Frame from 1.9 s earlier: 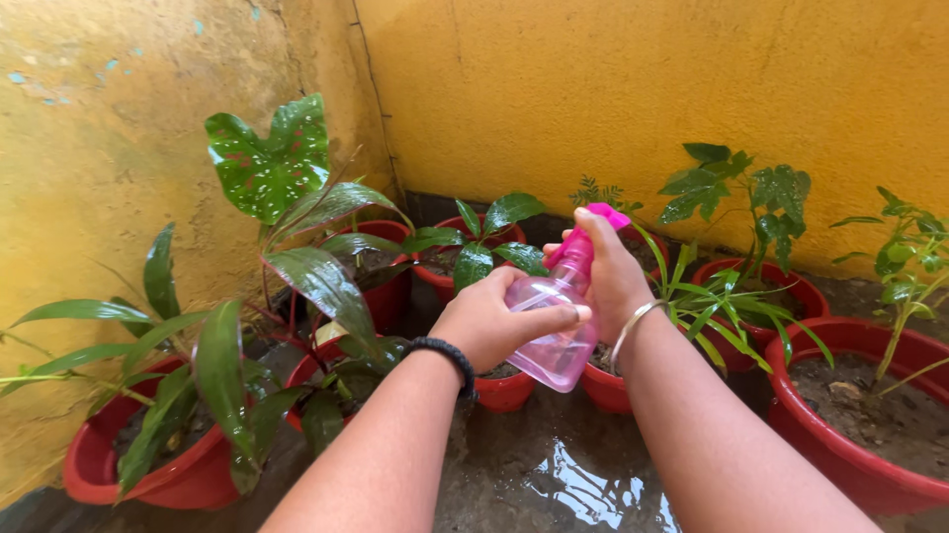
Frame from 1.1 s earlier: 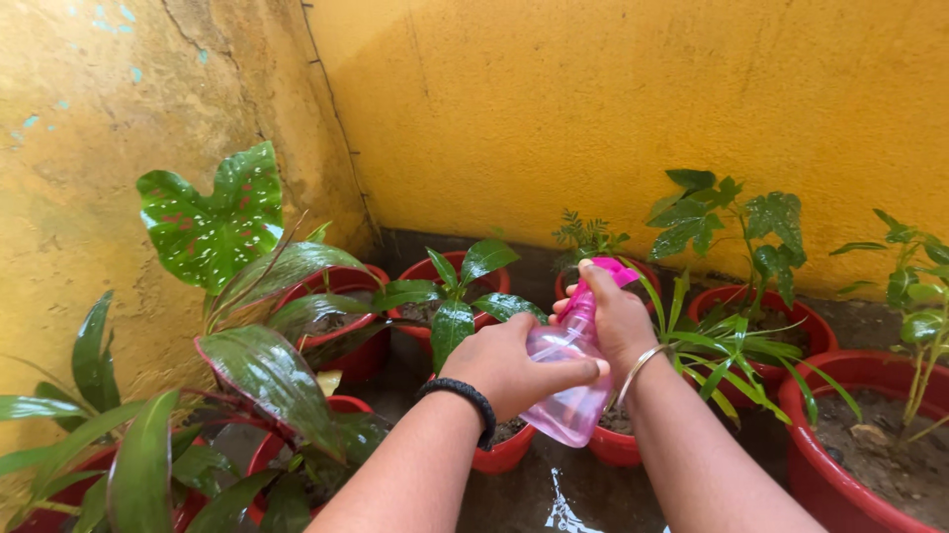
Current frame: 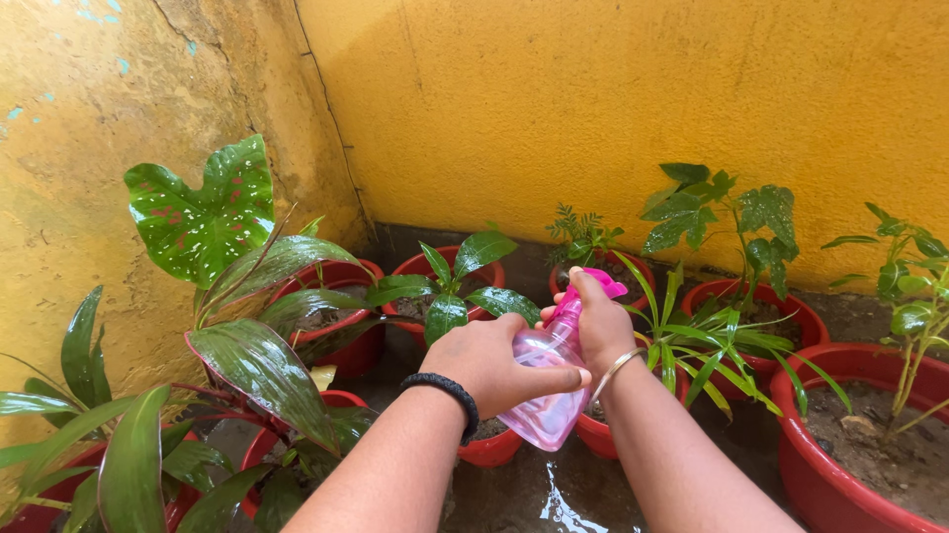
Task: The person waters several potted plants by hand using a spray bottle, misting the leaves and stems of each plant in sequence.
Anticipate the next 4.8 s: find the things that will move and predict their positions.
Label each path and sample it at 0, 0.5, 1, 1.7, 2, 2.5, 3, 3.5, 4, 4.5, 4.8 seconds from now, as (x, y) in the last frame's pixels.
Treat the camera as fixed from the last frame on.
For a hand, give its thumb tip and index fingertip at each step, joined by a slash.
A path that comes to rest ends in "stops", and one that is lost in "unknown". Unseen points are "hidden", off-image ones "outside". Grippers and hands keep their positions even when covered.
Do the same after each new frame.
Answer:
large pink spray bottle: (555, 369) (539, 371) (483, 396) (432, 454) (378, 483) (349, 517) outside outside outside outside outside
left hand: (583, 389)/(520, 340) (562, 397)/(500, 344) (496, 431)/(432, 366) (434, 520)/(384, 428) outside/(330, 467) outside/(324, 528) outside/(315, 519) outside/(299, 524) outside (300, 521)/(375, 504) (310, 521)/(391, 524)
right hand: (577, 269)/(560, 293) (554, 262)/(540, 285) (485, 276)/(482, 297) (432, 313)/(430, 331) (363, 336)/(371, 353) (301, 367)/(321, 383) (244, 393)/(270, 393) (174, 463)/(209, 456) (216, 460)/(251, 464) (309, 442)/(331, 446) (325, 443)/(343, 451)

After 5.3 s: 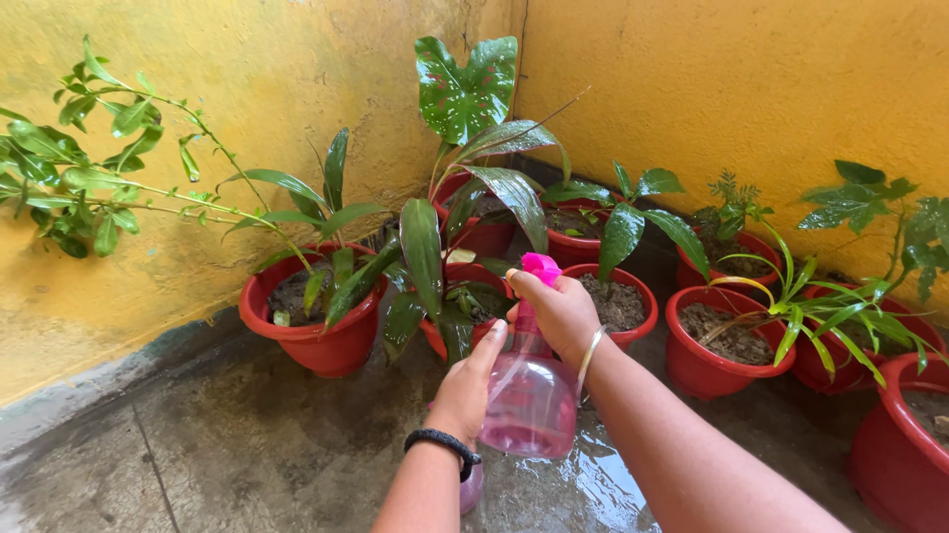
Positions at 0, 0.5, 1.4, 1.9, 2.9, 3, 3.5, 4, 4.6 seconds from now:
large pink spray bottle: (531, 369) (541, 370) (520, 392) stops
left hand: (496, 325)/(525, 354) (505, 326)/(537, 356) (494, 343)/(520, 378) (493, 343)/(512, 383) (490, 345)/(511, 376) (489, 349)/(512, 382) (488, 347)/(505, 343) (494, 347)/(513, 378) (497, 348)/(517, 371)
right hand: (513, 273)/(512, 291) (527, 274)/(524, 290) (505, 303)/(505, 320) stops

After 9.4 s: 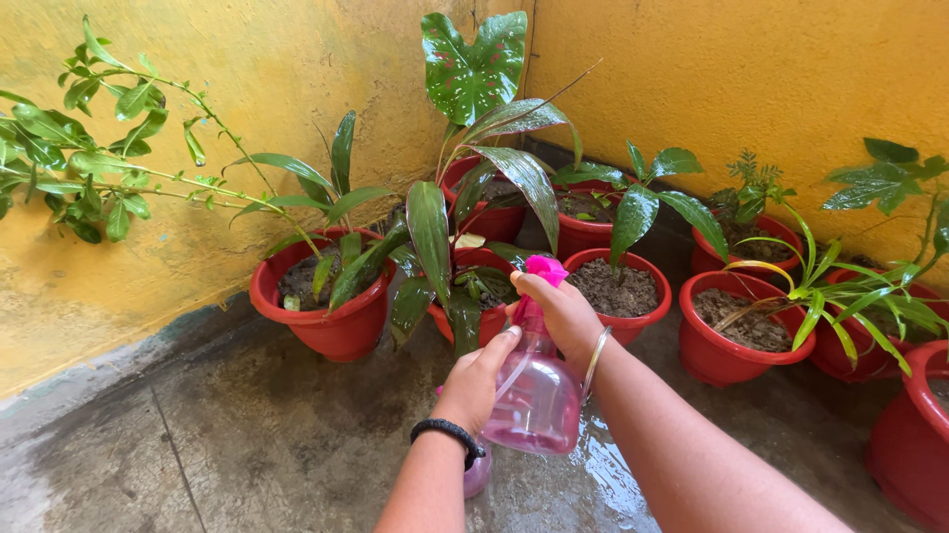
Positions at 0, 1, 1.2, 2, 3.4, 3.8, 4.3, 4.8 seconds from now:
large pink spray bottle: (534, 367) (529, 357) (520, 346) (430, 310) (401, 295) (399, 290) (418, 281) (377, 282)
left hand: (508, 328)/(532, 347) (500, 320)/(526, 336) (486, 307)/(510, 310) (354, 281)/(423, 287) (320, 280)/(379, 287) (340, 266)/(403, 287) (353, 252)/(413, 269) (310, 258)/(376, 275)
right hand: (520, 275)/(517, 285) (514, 262)/(513, 270) (508, 249)/(502, 263) (350, 216)/(378, 215) (344, 200)/(369, 221) (333, 196)/(357, 215) (363, 190)/(379, 207) (302, 191)/(320, 202)

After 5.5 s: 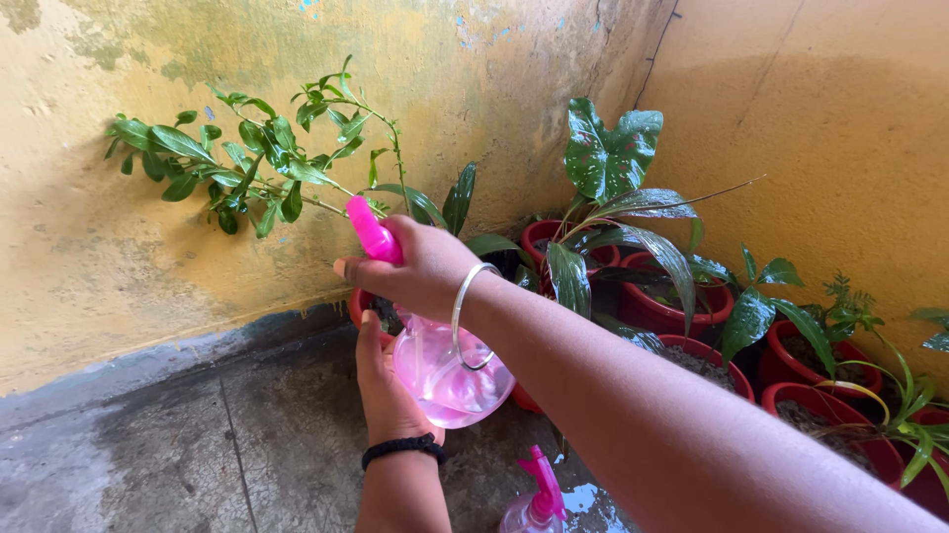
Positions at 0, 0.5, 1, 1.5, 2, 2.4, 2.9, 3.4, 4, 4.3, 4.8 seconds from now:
large pink spray bottle: (430, 332) (413, 338) (397, 337) (392, 337) (387, 338) (386, 339) (416, 338) (442, 338) (472, 343) (498, 346) (530, 351)
left hand: (359, 317)/(404, 311) (353, 324)/(380, 305) (345, 328)/(377, 300) (339, 326)/(373, 296) (337, 330)/(376, 297) (335, 329)/(375, 296) (359, 318)/(395, 298) (378, 317)/(419, 311) (404, 316)/(454, 324) (428, 314)/(479, 341) (476, 311)/(518, 332)
right hand: (341, 274)/(380, 257) (328, 296)/(355, 245) (316, 309)/(332, 266) (309, 311)/(322, 267) (301, 322)/(311, 267) (299, 317)/(316, 269) (348, 297)/(367, 247) (377, 294)/(393, 245) (421, 279)/(433, 259) (460, 276)/(467, 263) (508, 270)/(505, 284)

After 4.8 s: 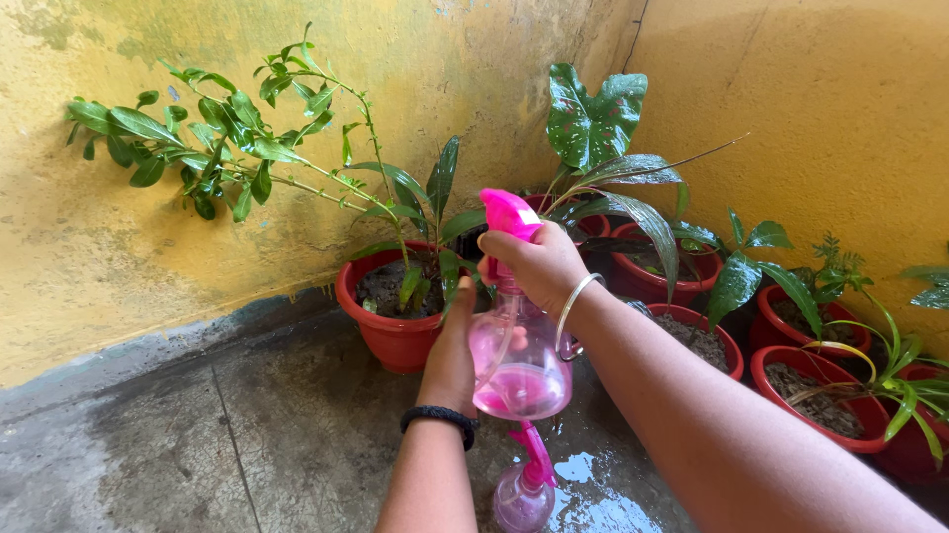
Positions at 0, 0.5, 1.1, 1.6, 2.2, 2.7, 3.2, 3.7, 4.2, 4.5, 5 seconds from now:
large pink spray bottle: (515, 323) (535, 329) (586, 345) (624, 384) (615, 392) (622, 398) (610, 401) (605, 397) (604, 397) (597, 401) (589, 388)
left hand: (457, 284)/(503, 304) (475, 280)/(526, 321) (535, 280)/(555, 345) (592, 315)/(571, 381) (585, 326)/(592, 371) (594, 332)/(584, 382) (589, 334)/(567, 383) (583, 331)/(573, 374) (577, 331)/(559, 383) (575, 334)/(557, 384) (560, 326)/(554, 377)
right hand: (488, 241)/(487, 255) (511, 243)/(505, 251) (595, 243)/(570, 251) (646, 289)/(624, 291) (641, 297)/(621, 297) (644, 304)/(631, 309) (636, 313)/(622, 319) (625, 308)/(611, 313) (629, 309)/(610, 307) (614, 310)/(601, 317) (605, 295)/(589, 299)

